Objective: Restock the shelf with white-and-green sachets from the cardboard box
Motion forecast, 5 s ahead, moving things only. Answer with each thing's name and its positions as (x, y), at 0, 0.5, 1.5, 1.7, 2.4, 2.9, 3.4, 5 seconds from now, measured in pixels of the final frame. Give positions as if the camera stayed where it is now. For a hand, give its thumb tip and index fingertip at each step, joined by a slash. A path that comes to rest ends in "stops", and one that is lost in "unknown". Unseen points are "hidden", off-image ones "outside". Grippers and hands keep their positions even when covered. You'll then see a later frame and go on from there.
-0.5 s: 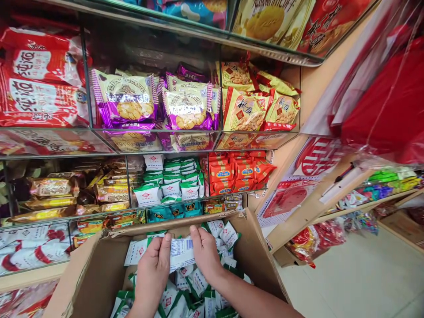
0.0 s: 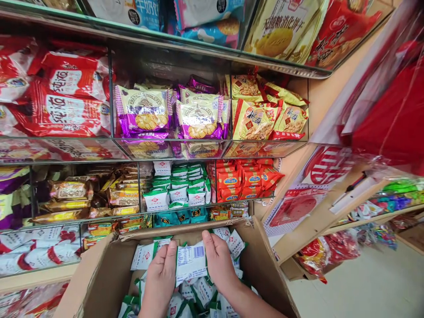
white-and-green sachet: (191, 262) (184, 263) (159, 171) (162, 170) stops
white-and-green sachet: hidden hidden (181, 259) (181, 259) (181, 259) (181, 257) (177, 264) (180, 281)
left hand: (180, 242)/(177, 257) (181, 256)/(192, 247) (185, 273)/(188, 273) (185, 272)/(189, 275) (182, 287)/(186, 284) (170, 286)/(177, 283) (184, 266)/(179, 257) (166, 265)/(170, 264)
right hand: (207, 230)/(206, 249) (189, 288)/(186, 284) (162, 173)/(165, 171) (164, 175)/(169, 170) (172, 184)/(175, 174) (180, 268)/(185, 243) (187, 249)/(188, 255) (188, 246)/(191, 259)

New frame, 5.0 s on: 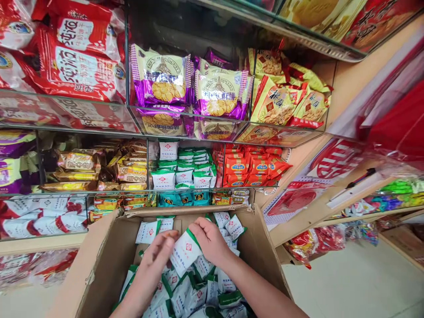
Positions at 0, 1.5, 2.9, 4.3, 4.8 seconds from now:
white-and-green sachet: (185, 252) hidden (190, 144) hidden hidden
white-and-green sachet: hidden (188, 250) (190, 255) hidden (187, 145)
left hand: (173, 238)/(175, 238) (191, 281)/(199, 265) (184, 237)/(181, 243) (186, 251)/(189, 248) (155, 232)/(154, 218)
right hand: (193, 222)/(196, 234) (191, 134)/(190, 141) (190, 248)/(194, 255) unknown

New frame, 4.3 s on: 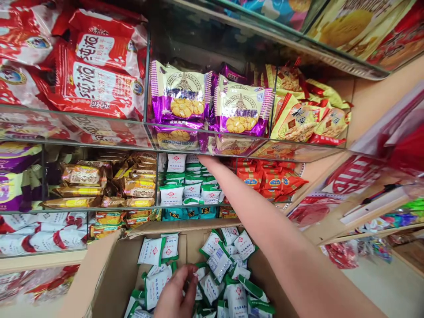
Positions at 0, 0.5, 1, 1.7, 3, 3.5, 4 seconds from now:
white-and-green sachet: hidden (199, 282) (197, 271) (207, 271) (193, 162) stops
white-and-green sachet: hidden hidden hidden hidden (214, 241) (214, 241) (210, 248)
left hand: (196, 275)/(198, 271) (160, 250)/(159, 233) (194, 253)/(191, 246) (201, 252)/(198, 264) unknown

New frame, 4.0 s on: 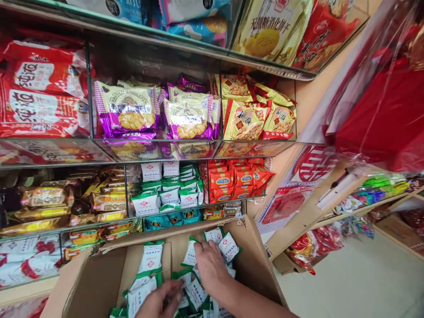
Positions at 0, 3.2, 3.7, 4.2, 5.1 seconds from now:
white-and-green sachet: (192, 254) hidden (171, 168) stops
right hand: (201, 256)/(194, 248) (152, 177)/(154, 174) (157, 182)/(160, 175) (178, 317)/(176, 286) outside/(178, 309)

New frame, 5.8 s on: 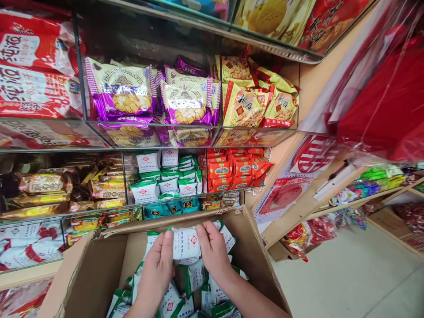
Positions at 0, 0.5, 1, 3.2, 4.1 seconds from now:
white-and-green sachet: (186, 244) (188, 247) (195, 248) (170, 160) (170, 160)
white-and-green sachet: hidden hidden hidden (187, 257) (179, 266)
left hand: (178, 233)/(178, 247) (173, 239)/(173, 253) (177, 244)/(179, 228) unknown
right hand: (199, 228)/(199, 240) (207, 230)/(207, 244) (199, 224)/(204, 237) (189, 254)/(187, 236) (191, 243)/(187, 244)

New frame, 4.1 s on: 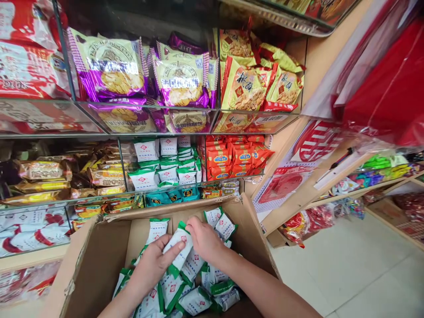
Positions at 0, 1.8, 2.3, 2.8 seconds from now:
white-and-green sachet: (178, 247) hidden (183, 144) (183, 144)

